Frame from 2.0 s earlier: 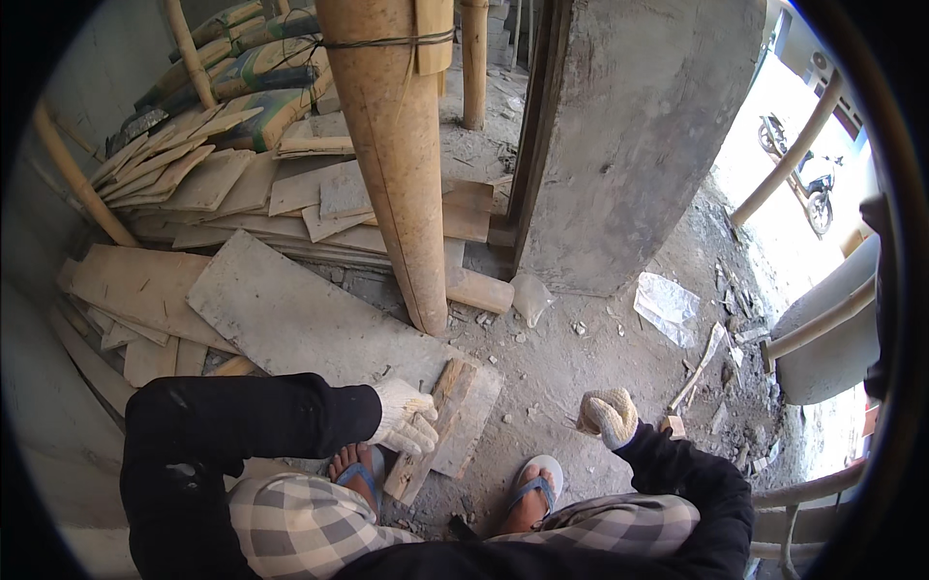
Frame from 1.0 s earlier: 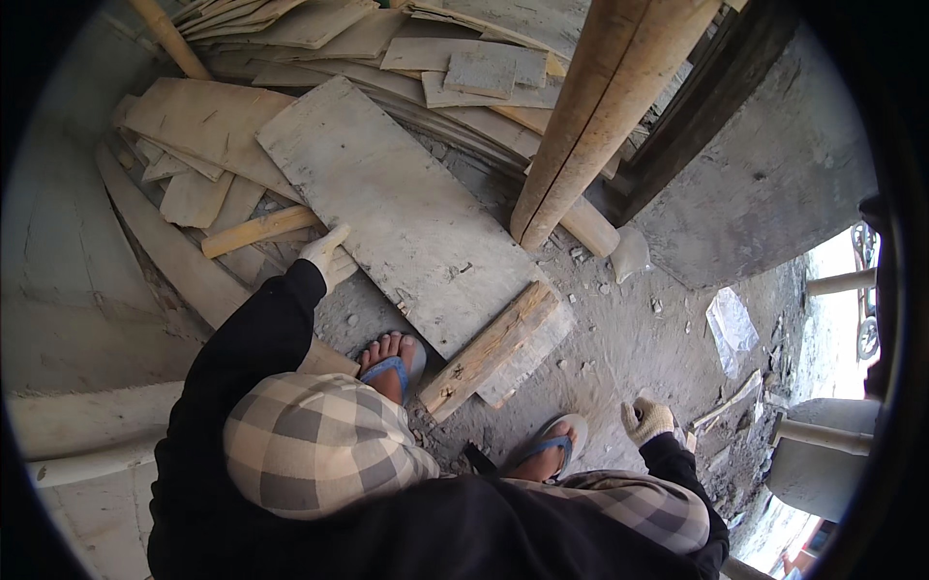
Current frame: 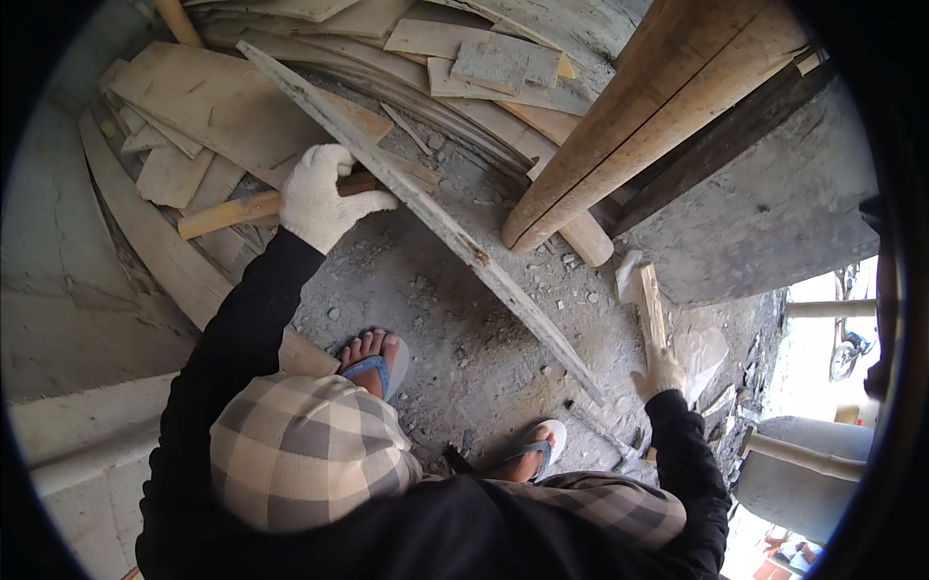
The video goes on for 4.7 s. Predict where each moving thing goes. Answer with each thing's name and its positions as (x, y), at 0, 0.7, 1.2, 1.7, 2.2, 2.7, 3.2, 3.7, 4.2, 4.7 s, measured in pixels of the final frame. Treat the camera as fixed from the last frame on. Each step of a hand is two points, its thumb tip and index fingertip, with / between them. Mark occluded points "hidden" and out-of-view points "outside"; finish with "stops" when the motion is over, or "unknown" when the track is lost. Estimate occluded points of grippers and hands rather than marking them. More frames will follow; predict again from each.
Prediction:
claw hammer: (602, 432) (576, 420) (545, 328) (570, 335) (473, 310) (483, 295) (487, 317) (503, 317) (511, 324) (506, 368)
short wooden block: (652, 312) (664, 348) stops
grey cement-stained plywood board: (436, 225) (478, 201) (453, 210) (445, 203) (449, 197) (450, 197) (456, 199) (472, 206) (472, 211) (456, 205)
left hand: (387, 200)/(354, 160) (446, 144)/(442, 98) (458, 179)/(440, 128) (462, 181)/(454, 136) (449, 183)/(441, 144) (450, 176)/(444, 143) (447, 180)/(439, 138) (455, 179)/(457, 134) (464, 189)/(446, 133) (474, 197)/(455, 150)
right hand: (626, 376)/(644, 344) (579, 433)/(580, 418) (608, 335)/(602, 325) (613, 358)/(617, 351) (491, 351)/(485, 377) (503, 331)/(491, 353) (482, 374)/(488, 387) (508, 359)/(512, 390) (543, 384)/(546, 385) (537, 403)/(538, 392)

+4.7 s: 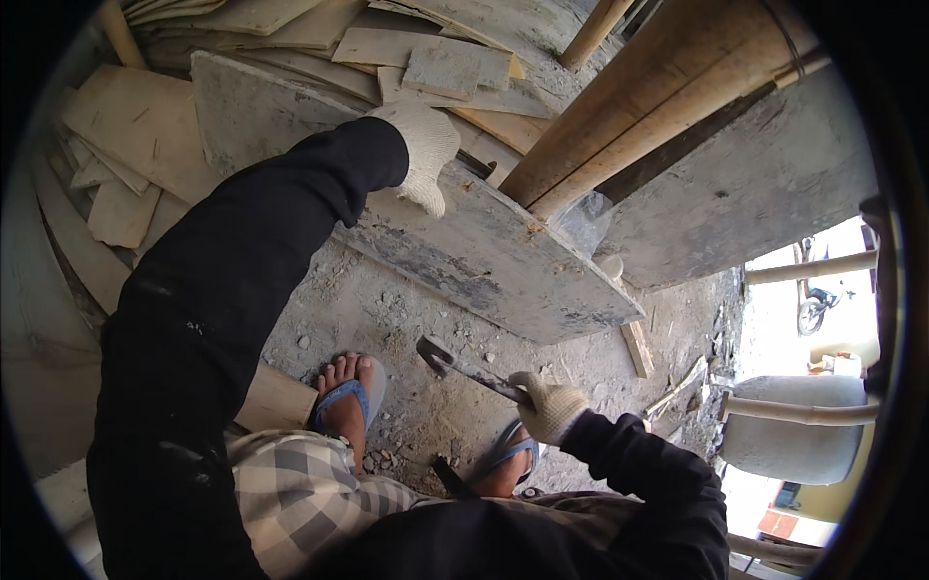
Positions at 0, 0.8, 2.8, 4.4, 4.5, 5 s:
claw hammer: (482, 376) (466, 367) (488, 342) (613, 382) (611, 372) (544, 358)
grey cement-stained plywood board: (418, 222) (441, 231) (438, 222) (393, 266) (392, 267) (376, 261)
left hand: (436, 211)/(412, 164) (451, 217)/(440, 169) (451, 219)/(442, 179) (367, 296)/(405, 283) (364, 292)/(399, 282) (364, 294)/(400, 275)
right hand: (518, 405)/(517, 394) (491, 395)/(493, 358) (527, 379)/(492, 332) (620, 391)/(609, 381) (630, 367)/(609, 375) (588, 355)/(561, 359)

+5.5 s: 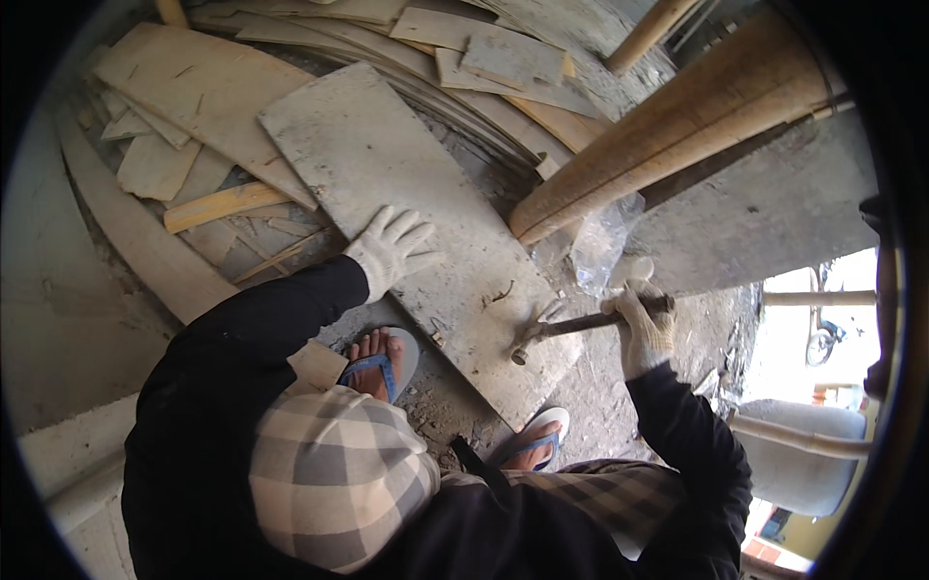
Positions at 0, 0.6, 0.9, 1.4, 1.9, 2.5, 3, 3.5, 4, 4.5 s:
claw hammer: (581, 323) (534, 289) (553, 327) (554, 328) (556, 331) (576, 361) (603, 357) (604, 373) (603, 387) (603, 401)
grey cement-stained plywood board: (421, 235) (420, 230) (427, 230) (436, 232) (439, 243) (451, 261) (457, 241) (457, 241) (457, 241) (426, 235)
bent rusty nail: (504, 291) (504, 291) (501, 305) (502, 308) (501, 310) (505, 345) (501, 321) (518, 330) (539, 341) hidden
left hand: (402, 270)/(444, 251) (401, 290)/(429, 239) (425, 280)/(416, 206) (434, 290)/(423, 201) (438, 294)/(428, 201) (434, 293)/(427, 198) (518, 332)/(514, 322) (582, 336)/(580, 341) (556, 345)/(552, 354) (376, 280)/(379, 285)
right hand: (623, 292)/(626, 289) (530, 191)/(531, 218) (588, 324)/(588, 342) (587, 379)/(575, 376) (598, 376)/(588, 386) (632, 417)/(615, 427) (663, 384)/(629, 397) (583, 385)/(584, 397) (575, 358)/(597, 311) (689, 159)/(707, 149)

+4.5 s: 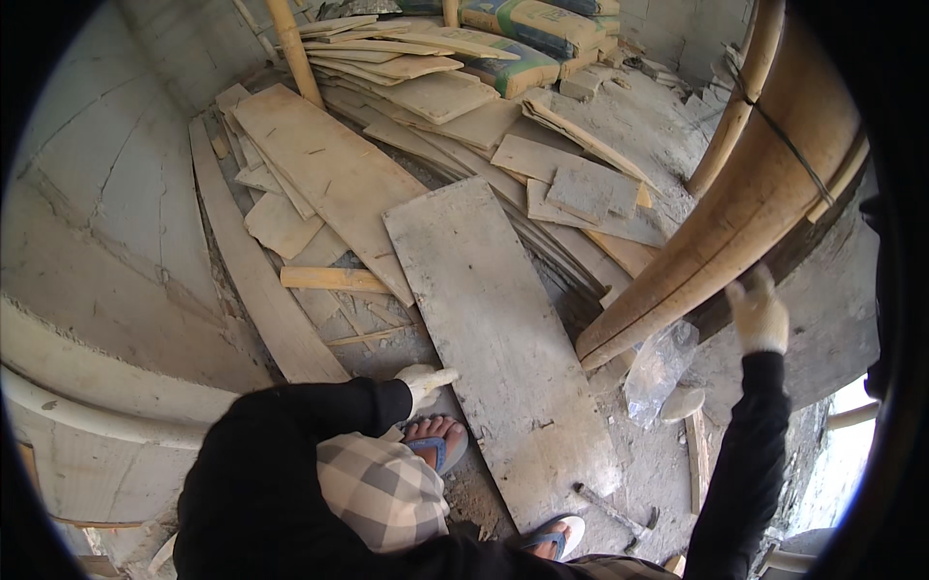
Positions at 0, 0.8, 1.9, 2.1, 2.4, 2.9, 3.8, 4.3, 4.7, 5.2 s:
claw hammer: (617, 515) (617, 515) (617, 515) (617, 515) (617, 515) (617, 515) (606, 499) (622, 471) (540, 405) (495, 389)
grey cement-stained plywood board: (501, 348) (413, 226) (573, 184) stops
long tan plywood board with nails: (331, 174) (331, 174) (346, 188) (359, 219) (398, 277) (411, 283) (419, 311) (424, 315) (425, 300) (424, 294)
left hand: (449, 378)/(452, 383) (341, 218)/(347, 215) (362, 251)/(370, 249) (359, 298)/(379, 291) (433, 399)/(439, 400) (425, 357)/(454, 375) (398, 319)/(388, 293) (414, 350)/(401, 327) (431, 349)/(418, 330) (435, 348)/(434, 345)
right hand: (740, 285)/(759, 271) (531, 417)/(519, 419) (502, 391)/(515, 364) (464, 409)/(479, 365) (491, 448)/(478, 409) (528, 424)/(527, 423) (594, 514)/(608, 496) (649, 456)/(651, 458) (540, 369)/(544, 382) (490, 389)/(499, 385)

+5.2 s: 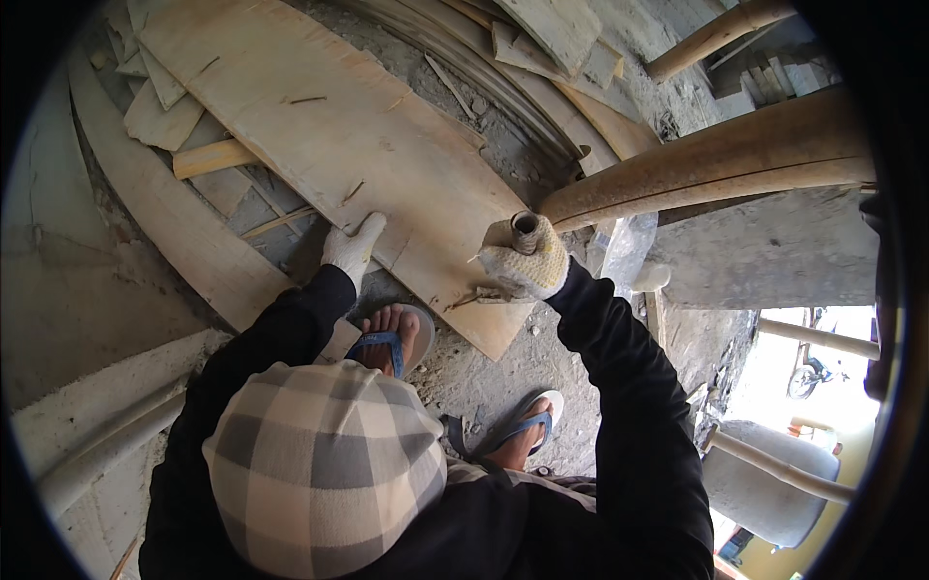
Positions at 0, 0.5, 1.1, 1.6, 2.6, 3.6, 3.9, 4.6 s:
claw hammer: (515, 271) (491, 348) (491, 288) (496, 293) (535, 338) (581, 338) (550, 337) (571, 369)
long tan plywood board with nails: (356, 152) (366, 156) (359, 162) (354, 156) (365, 169) (373, 174) (373, 164) (385, 173)
left hand: (380, 216)/(374, 212) (379, 220)/(375, 226) (377, 221)/(374, 233) (375, 226)/(345, 242) (412, 265)/(422, 178) (406, 281)/(428, 186) (407, 282)/(429, 190) (416, 287)/(433, 200)
right hand: (477, 265)/(485, 258) (453, 424)/(452, 411) (451, 293)/(462, 291) (446, 245)/(457, 259) (534, 410)/(540, 402) (543, 361)/(538, 355) (549, 351)/(545, 357) (535, 385)/(532, 368)

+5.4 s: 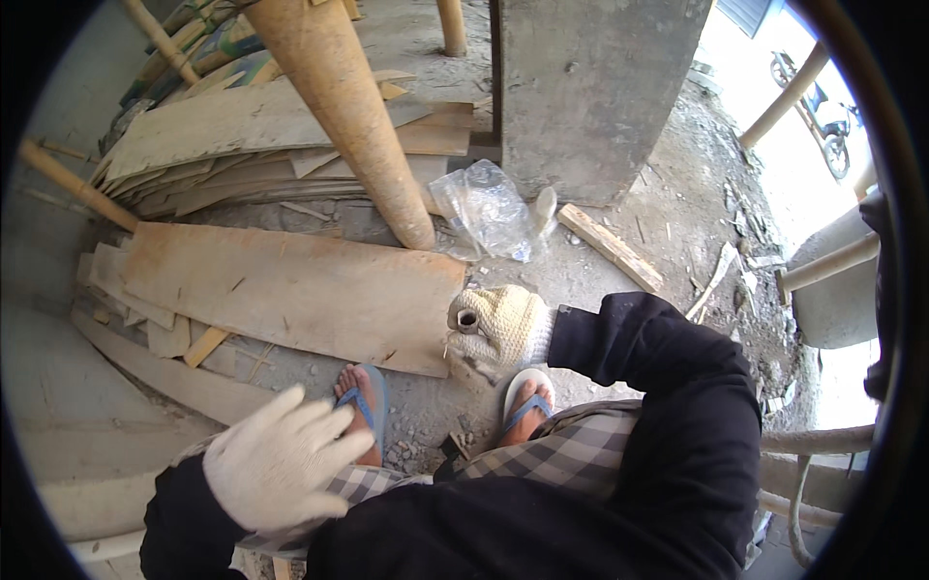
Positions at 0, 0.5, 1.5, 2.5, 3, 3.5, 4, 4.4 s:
claw hammer: (466, 331) (570, 299) (570, 299) (407, 313) (341, 342) (323, 369) (308, 393) (342, 379)
short wooden block: (611, 248) (599, 236) (494, 372) (423, 357) (420, 373) stops
left hand: (348, 517)/(351, 447) (354, 470)/(353, 389) (480, 422)/(459, 390) (447, 405)/(408, 393) (445, 397)/(409, 387) stops
right hand: (460, 344)/(460, 318) (598, 267)/(609, 240) (532, 358)/(512, 334) (421, 260)/(421, 276) (343, 310)/(360, 324) (316, 312)/(330, 320) (287, 348)/(294, 358) (353, 358)/(343, 351)

